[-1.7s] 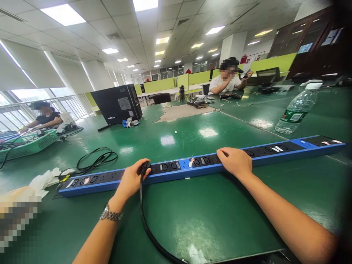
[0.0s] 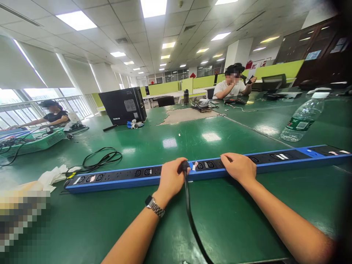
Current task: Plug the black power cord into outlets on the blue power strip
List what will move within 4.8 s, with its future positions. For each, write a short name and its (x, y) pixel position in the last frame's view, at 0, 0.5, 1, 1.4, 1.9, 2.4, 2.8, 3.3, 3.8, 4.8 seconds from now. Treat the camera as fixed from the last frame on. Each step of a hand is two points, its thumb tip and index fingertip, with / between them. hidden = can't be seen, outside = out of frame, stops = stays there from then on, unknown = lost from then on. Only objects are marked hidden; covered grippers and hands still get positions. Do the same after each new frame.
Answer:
black power cord: (189, 213) (197, 213) (191, 212) (189, 212) (179, 214) (190, 212) (183, 213) (191, 213) (192, 213) (240, 206)
left hand: (185, 168)/(186, 161) (189, 167)/(189, 160) (187, 167)/(187, 161) (186, 169)/(185, 162) (183, 170)/(183, 164) (189, 167)/(187, 161) (188, 168)/(188, 161) (190, 169)/(189, 162) (191, 168)/(189, 161) (225, 162)/(224, 157)

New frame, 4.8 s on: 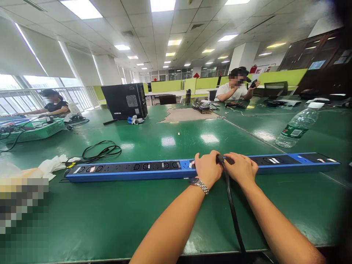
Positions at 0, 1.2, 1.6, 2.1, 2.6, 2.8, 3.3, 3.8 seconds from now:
black power cord: (231, 202) (254, 210) (256, 209) (215, 209) (213, 214) (204, 206) (166, 210) (161, 212)
left hand: (221, 161)/(221, 157) (168, 172)/(161, 160) (171, 174)/(163, 160) (171, 173)/(163, 160) (165, 174)/(157, 162) (163, 174)/(155, 161) (154, 173)/(153, 163) (150, 171)/(149, 166)
right hand: (223, 159)/(223, 157) (213, 160)/(215, 161) (212, 159)/(216, 162) (181, 161)/(185, 161) (181, 161)/(185, 160) (170, 152)/(176, 153) (149, 163)/(153, 168) (148, 166)/(151, 162)

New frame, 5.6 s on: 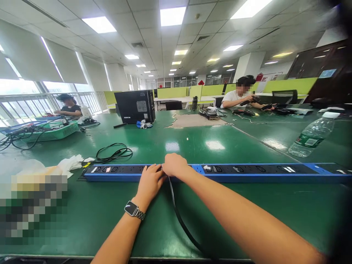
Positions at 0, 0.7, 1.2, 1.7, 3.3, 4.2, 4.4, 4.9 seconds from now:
black power cord: (177, 213) (171, 211) (172, 211) (170, 212) (180, 210) (174, 212) (173, 211) (216, 214)
left hand: (163, 175)/(168, 172) (159, 174)/(161, 167) (159, 175)/(162, 169) (160, 175)/(165, 172) (161, 175)/(160, 166) (162, 174)/(163, 161) (165, 171)/(168, 163) (174, 173)/(167, 163)
right hand: (166, 167)/(166, 165) (163, 168)/(164, 165) (165, 169)/(165, 170) (166, 170)/(165, 167) (169, 164)/(171, 167) (166, 169)/(165, 164) (166, 168)/(165, 165) (191, 162)/(195, 165)

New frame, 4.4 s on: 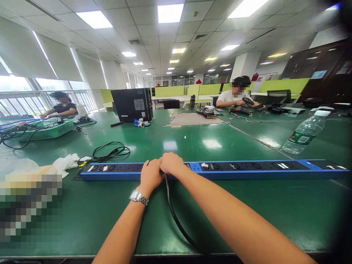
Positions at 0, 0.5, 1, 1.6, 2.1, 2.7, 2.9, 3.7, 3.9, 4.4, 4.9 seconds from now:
black power cord: (172, 210) (214, 212) (218, 208) (212, 208) (214, 207) (218, 208) (218, 211) (264, 207) (262, 210) (271, 211) (261, 205)
left hand: (164, 171)/(166, 162) (172, 172)/(165, 162) (174, 171)/(169, 161) (188, 174)/(187, 164) (188, 174)/(188, 165) (187, 174)/(186, 166) (186, 175)/(186, 166) (199, 181)/(198, 168) stops
right hand: (164, 167)/(163, 164) (189, 161)/(193, 163) (191, 161)/(194, 164) (190, 161)/(193, 162) (195, 161)/(196, 162) (193, 162)/(197, 165) (192, 164)/(195, 164) (224, 160)/(227, 164) (222, 161)/(225, 165) (227, 163)/(230, 165) (223, 160)/(226, 163)

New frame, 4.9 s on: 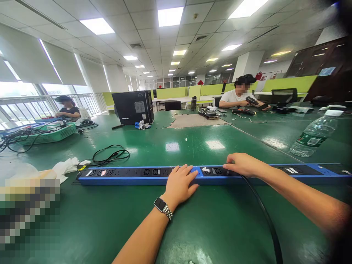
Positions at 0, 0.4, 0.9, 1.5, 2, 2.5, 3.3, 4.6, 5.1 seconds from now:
black power cord: (268, 216) (274, 222) (247, 209) (220, 219) (179, 217) (171, 217) (164, 215) (162, 218) (166, 219)
left hand: (198, 186)/(198, 172) (195, 184)/(194, 171) (190, 181)/(193, 170) (178, 173)/(176, 167) (164, 180)/(160, 167) (161, 180)/(159, 169) (157, 178)/(154, 169) (154, 179)/(159, 174) (157, 180)/(161, 174)
right hand: (225, 165)/(229, 168) (223, 167)/(226, 169) (206, 158)/(211, 162) (192, 169)/(195, 168) (162, 166)/(166, 173) (155, 169)/(158, 172) (155, 170)/(156, 169) (157, 167)/(159, 169) (159, 169)/(162, 172)

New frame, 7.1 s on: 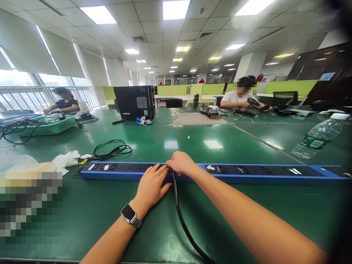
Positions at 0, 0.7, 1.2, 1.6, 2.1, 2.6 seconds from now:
black power cord: (179, 213) (178, 214) (212, 216) (220, 215) (216, 213) (218, 213)
left hand: (170, 183)/(171, 169) (170, 180)/(168, 170) (193, 187)/(189, 171) (198, 186)/(195, 170) (199, 186)/(196, 171) (199, 187)/(196, 173)
right hand: (170, 163)/(172, 167) (169, 157)/(171, 157) (192, 165)/(195, 170) (197, 164)/(200, 168) stops

